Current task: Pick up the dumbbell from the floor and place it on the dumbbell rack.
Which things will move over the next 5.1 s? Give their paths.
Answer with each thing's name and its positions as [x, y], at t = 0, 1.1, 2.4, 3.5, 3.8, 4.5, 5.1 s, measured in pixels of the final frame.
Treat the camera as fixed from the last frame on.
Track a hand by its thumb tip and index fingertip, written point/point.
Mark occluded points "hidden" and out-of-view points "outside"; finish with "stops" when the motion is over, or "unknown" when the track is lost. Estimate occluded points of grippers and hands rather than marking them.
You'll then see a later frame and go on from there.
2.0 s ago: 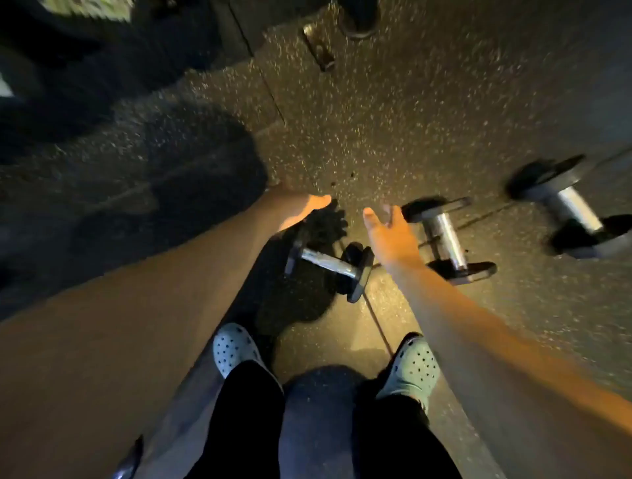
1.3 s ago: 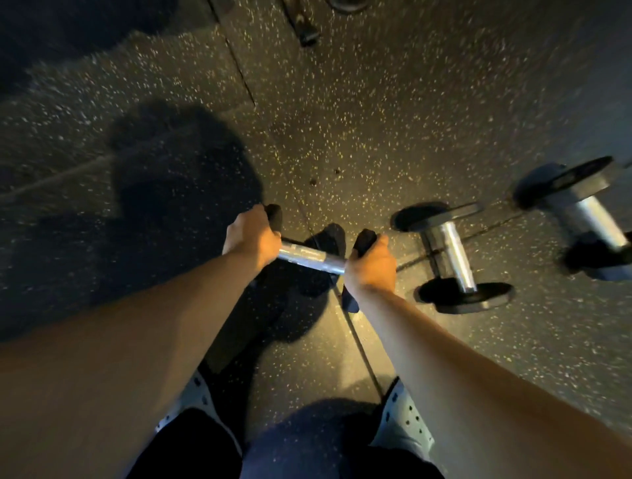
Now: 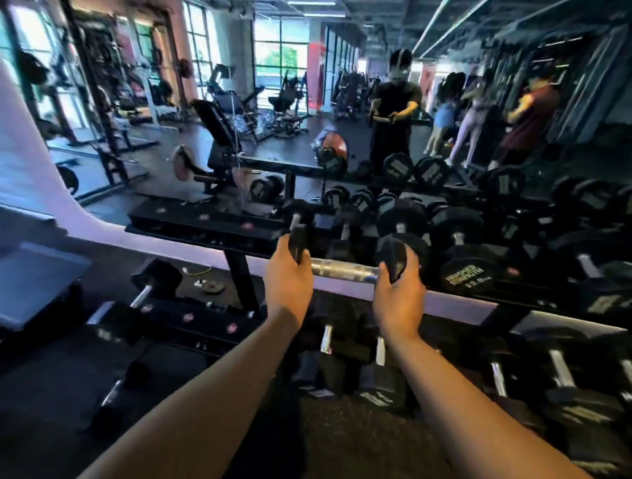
small black dumbbell with chrome handle: [344, 270] [212, 170] [157, 201] hidden hidden hidden hidden
left hand: [303, 250]/[298, 236] [186, 165]/[180, 161] [149, 205]/[137, 206] [300, 180]/[302, 181] [403, 224]/[408, 214] outside outside
right hand: [383, 262]/[404, 244] [228, 158]/[234, 146] [165, 188]/[164, 181] [311, 187]/[317, 190] [422, 234]/[436, 239] outside outside

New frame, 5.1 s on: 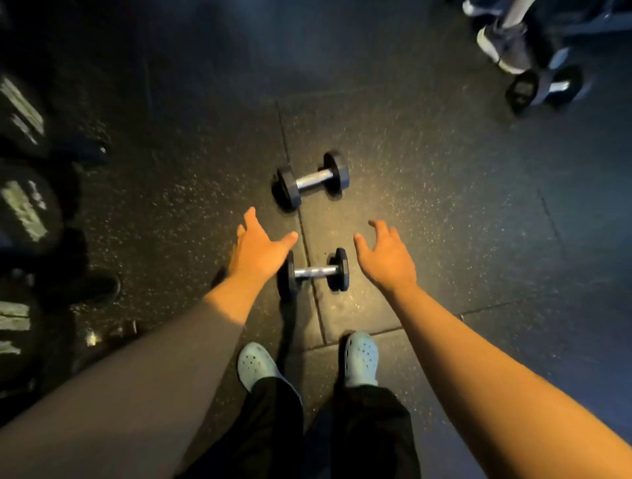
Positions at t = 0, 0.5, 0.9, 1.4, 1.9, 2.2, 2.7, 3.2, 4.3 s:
small black dumbbell with chrome handle: [315, 272] [322, 271] [317, 269] [310, 219] hidden hidden hidden hidden hidden
left hand: [297, 230]/[251, 207] [312, 263]/[285, 253] [295, 266]/[287, 259] [264, 211]/[249, 200] unknown
right hand: [358, 233]/[371, 222] [338, 260]/[353, 253] [337, 260]/[343, 255] [346, 200]/[355, 183] unknown

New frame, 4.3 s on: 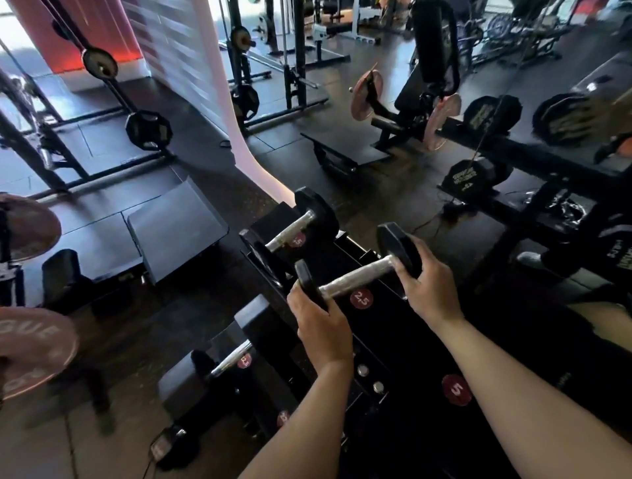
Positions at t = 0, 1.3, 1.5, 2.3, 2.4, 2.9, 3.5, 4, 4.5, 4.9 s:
small black dumbbell with chrome handle: [357, 278] [359, 291] stops
left hand: [324, 291]/[308, 279] [448, 289]/[395, 251] [563, 305]/[496, 246] unknown
right hand: [395, 259]/[400, 237] [537, 267]/[540, 247] outside unknown

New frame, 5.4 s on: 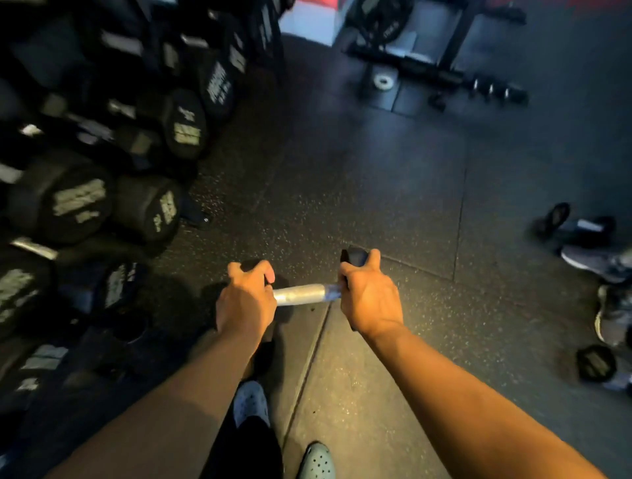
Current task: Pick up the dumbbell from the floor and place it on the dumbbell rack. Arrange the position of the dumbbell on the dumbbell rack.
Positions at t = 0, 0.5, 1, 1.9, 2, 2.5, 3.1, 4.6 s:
thicker black dumbbell with chrome handle: [306, 294] [27, 334] hidden hidden hidden hidden hidden hidden
left hand: [268, 283]/[270, 278] outside unknown
right hand: [350, 287]/[348, 283] [16, 343]/outside unknown

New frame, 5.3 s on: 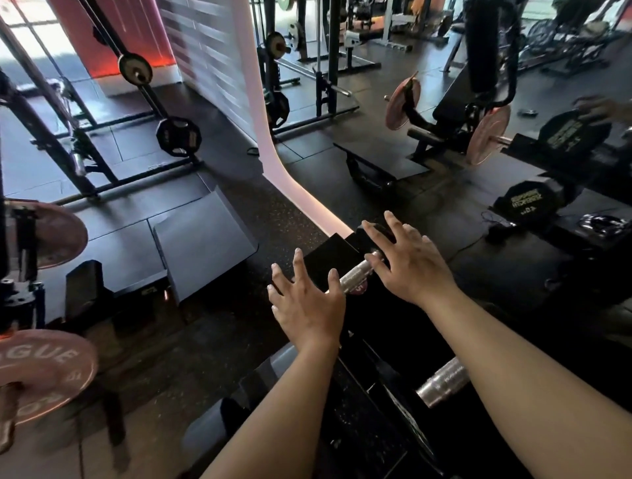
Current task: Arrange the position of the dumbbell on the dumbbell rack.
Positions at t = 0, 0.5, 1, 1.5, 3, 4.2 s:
small black dumbbell with chrome handle: [447, 379] [447, 379] [447, 379] [454, 376] [467, 387] [467, 387]
left hand: [333, 274]/[300, 253] [323, 288]/[320, 276] [337, 282]/[300, 261] [432, 356]/[397, 326] [518, 444]/[422, 399] outside
right hand: [371, 257]/[368, 222] [392, 263]/[375, 216] [384, 265]/[386, 220] [476, 326]/[467, 292] [597, 410]/[593, 344] outside

